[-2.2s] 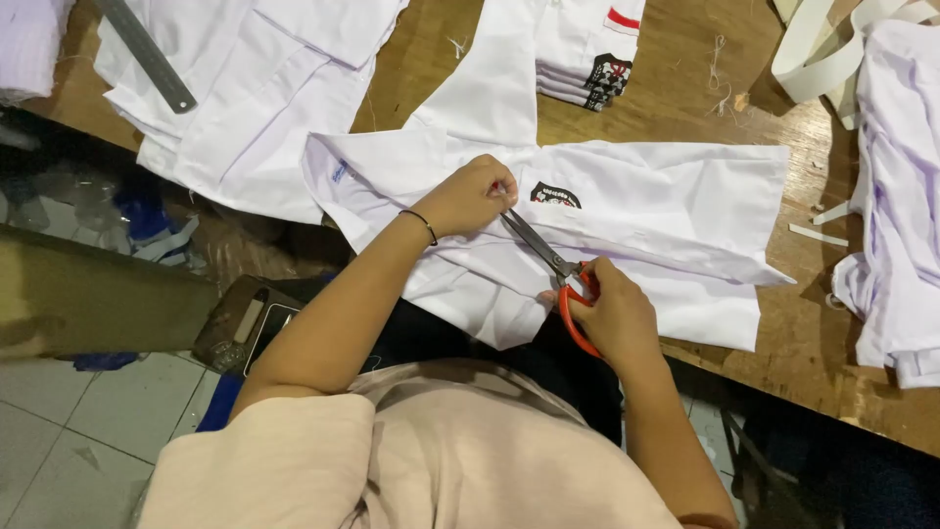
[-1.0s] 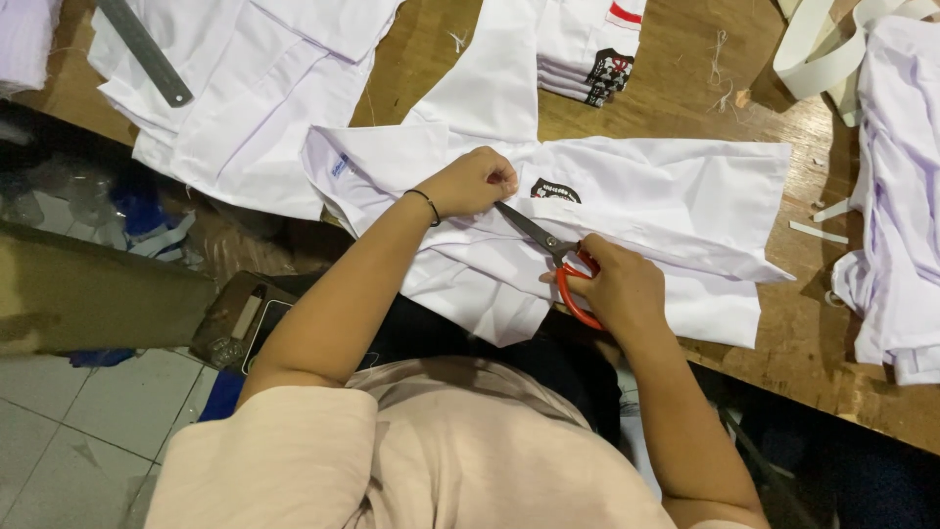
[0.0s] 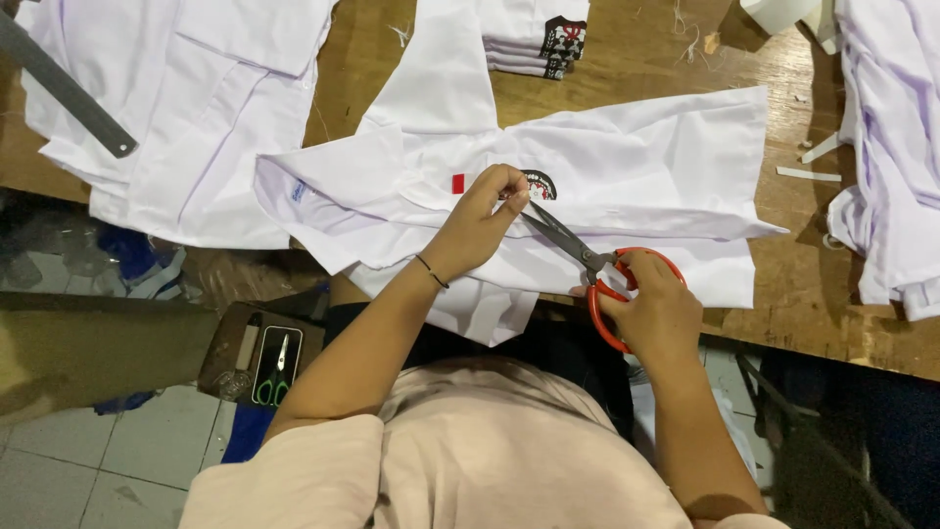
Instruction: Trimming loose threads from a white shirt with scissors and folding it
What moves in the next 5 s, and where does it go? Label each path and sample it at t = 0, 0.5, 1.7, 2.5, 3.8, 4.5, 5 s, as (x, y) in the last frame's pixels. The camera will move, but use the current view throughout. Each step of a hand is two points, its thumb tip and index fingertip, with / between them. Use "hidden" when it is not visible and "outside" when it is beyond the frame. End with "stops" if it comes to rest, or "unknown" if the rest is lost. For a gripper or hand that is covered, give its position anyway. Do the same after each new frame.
red-handled scissors: (595, 263) (591, 257) (637, 277) (613, 284) (624, 296) (647, 313) (680, 298)
left hand: (524, 196)/(525, 200) (524, 192)/(524, 198) (544, 213)/(543, 209) (541, 195)/(546, 196) (564, 190)/(565, 198) (592, 220)/(584, 211) (587, 227)/(575, 230)
right hand: (591, 291)/(619, 265) (590, 283)/(613, 260) (619, 304)/(653, 288) (612, 318)/(624, 293) (671, 301)/(607, 320) (629, 347)/(656, 326) (689, 321)/(711, 308)

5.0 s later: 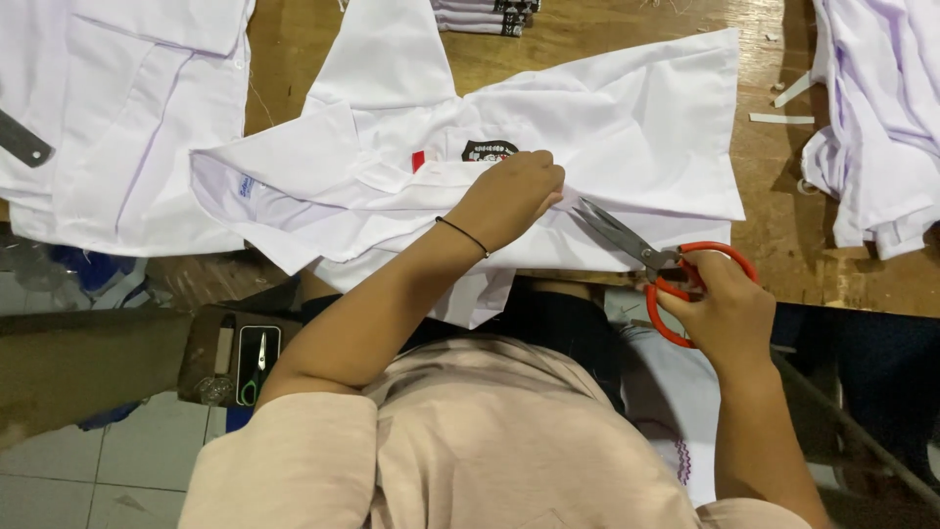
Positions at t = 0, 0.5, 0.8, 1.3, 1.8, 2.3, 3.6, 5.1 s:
red-handled scissors: (656, 260) (649, 240) (644, 240) (641, 240) (637, 235) (630, 230) (662, 247) (675, 201)
left hand: (556, 195)/(544, 199) (557, 183)/(548, 188) (556, 181)/(550, 187) (554, 186)/(567, 175) (555, 187)/(565, 181) (557, 187)/(561, 184) (586, 200)/(590, 193) (573, 177)/(589, 175)
right hand: (666, 283)/(687, 268) (661, 257)/(679, 245) (636, 259)/(672, 241) (642, 262)/(670, 244) (639, 261)/(667, 239) (630, 256)/(661, 230) (644, 275)/(658, 265) (647, 219)/(658, 212)

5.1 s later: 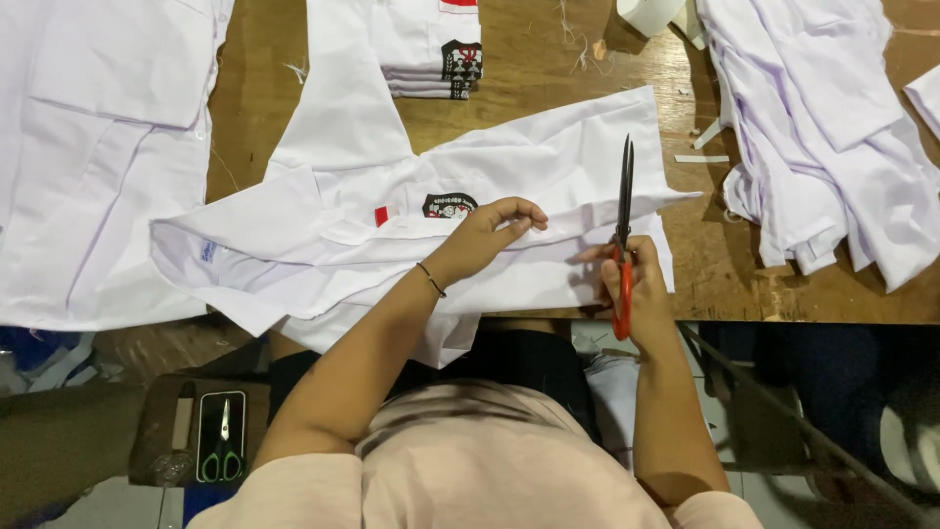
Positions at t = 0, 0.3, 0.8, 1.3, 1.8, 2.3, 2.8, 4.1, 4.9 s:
red-handled scissors: (621, 240) (620, 296) (611, 296) (598, 283) (595, 276) (592, 274) (591, 275) (634, 194) (611, 302)
left hand: (529, 224)/(544, 221) (524, 232)/(541, 216) (523, 217)/(525, 213) (527, 211)/(528, 208) (540, 208)/(541, 207) (542, 207)/(542, 208) (542, 204)/(545, 205) (577, 225)/(580, 230) (566, 211)/(563, 214)
right hand: (600, 258)/(609, 250) (605, 333)/(627, 312) (598, 327)/(622, 305) (593, 311)/(615, 289) (594, 305)/(613, 286) (589, 305)/(609, 283) (587, 306)/(609, 284) (616, 216)/(632, 216) (630, 308)/(598, 325)

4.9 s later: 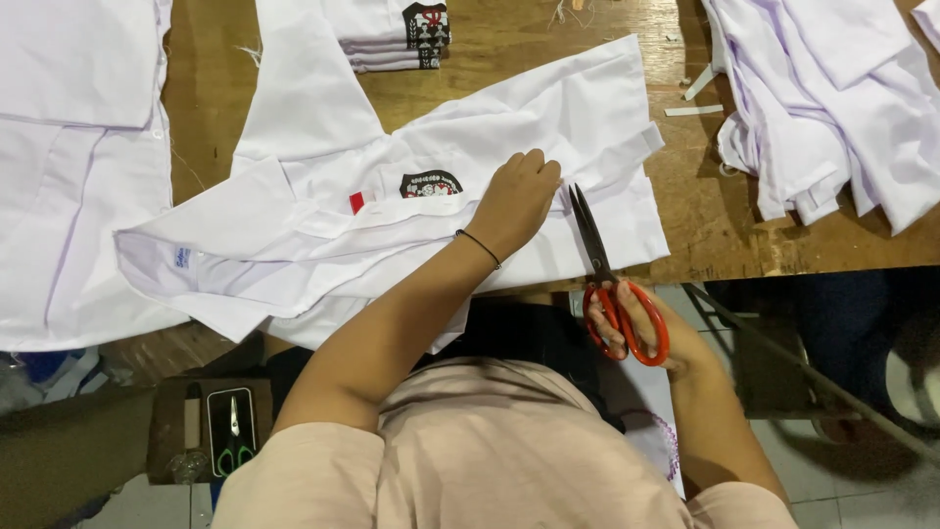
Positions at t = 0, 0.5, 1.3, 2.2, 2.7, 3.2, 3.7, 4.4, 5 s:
red-handled scissors: (602, 273) (596, 269) (597, 264) (599, 268) (604, 266) (610, 271) (618, 268) (640, 208) (558, 70)
left hand: (549, 182)/(547, 185) (557, 177)/(552, 188) (555, 186)/(556, 193) (548, 193)/(559, 191) (542, 196)/(555, 191) (541, 197)/(557, 191) (540, 199)/(556, 188) (484, 227)/(505, 214) (412, 242)/(422, 237)
right hand: (621, 279)/(590, 298) (619, 270)/(585, 295) (623, 265)/(583, 294) (624, 268)/(593, 291) (626, 261)/(599, 290) (617, 275)/(612, 306) (622, 272)/(620, 295) (636, 242)/(658, 215) (581, 91)/(587, 54)

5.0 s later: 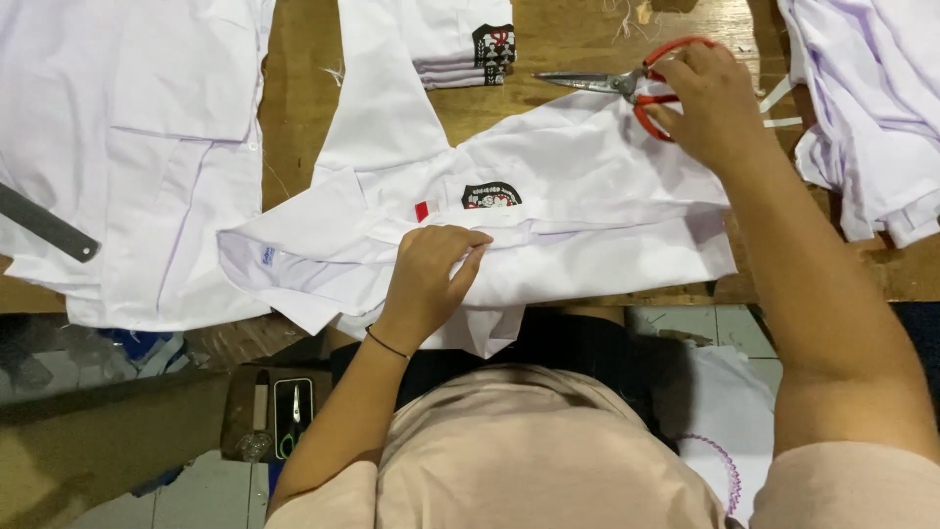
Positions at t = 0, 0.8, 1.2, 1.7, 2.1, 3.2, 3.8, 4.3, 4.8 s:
red-handled scissors: (626, 85) (584, 65) (590, 64) (592, 58) stops
left hand: (477, 250)/(487, 246) (423, 262)/(425, 237) (428, 273)/(426, 244) (435, 266)/(433, 239) (493, 225)/(492, 199) (465, 205)/(475, 205) (482, 229)/(488, 224) (399, 288)/(383, 240) (278, 261)/(273, 225)
right hand: (649, 105)/(657, 69) (617, 72)/(601, 52) (637, 70)/(609, 47) (654, 55)/(633, 40) (577, 143)/(579, 144) (706, 153)/(722, 181) (557, 232)/(563, 223) (603, 245)/(608, 195) (624, 245)/(632, 245)

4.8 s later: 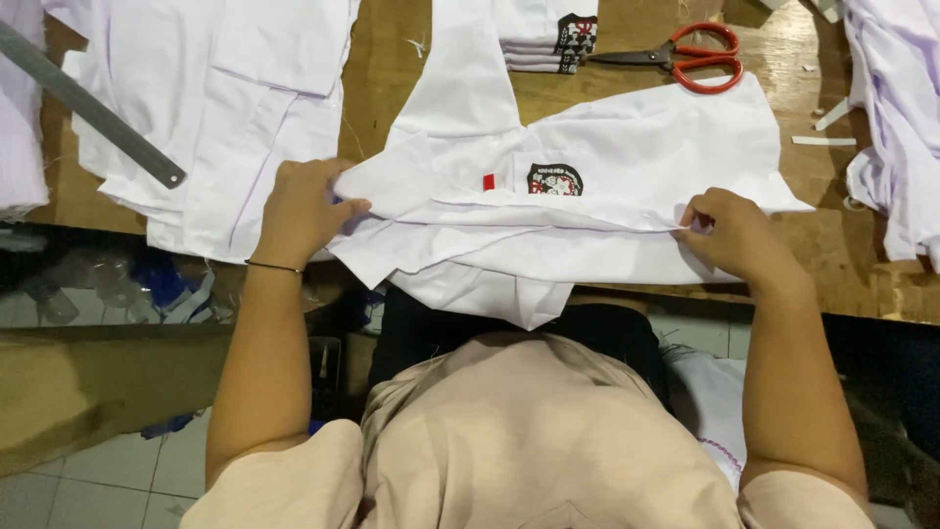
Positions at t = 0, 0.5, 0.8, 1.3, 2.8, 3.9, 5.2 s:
white shirt with chest badge: (552, 210) (536, 184) (536, 176) (546, 197) (547, 208) (548, 212) (570, 210)
left hand: (363, 206)/(361, 172) (313, 152)/(305, 159) (276, 95)/(284, 94) (315, 181)/(321, 146) (380, 202)/(372, 177) (435, 276)/(365, 254) (405, 95)/(407, 103)
right hand: (681, 234)/(688, 235) (743, 182)/(746, 177) (828, 103)/(828, 103) (714, 188)/(721, 167) (731, 178)/(736, 152) (416, 212)/(415, 205) (774, 132)/(776, 125)

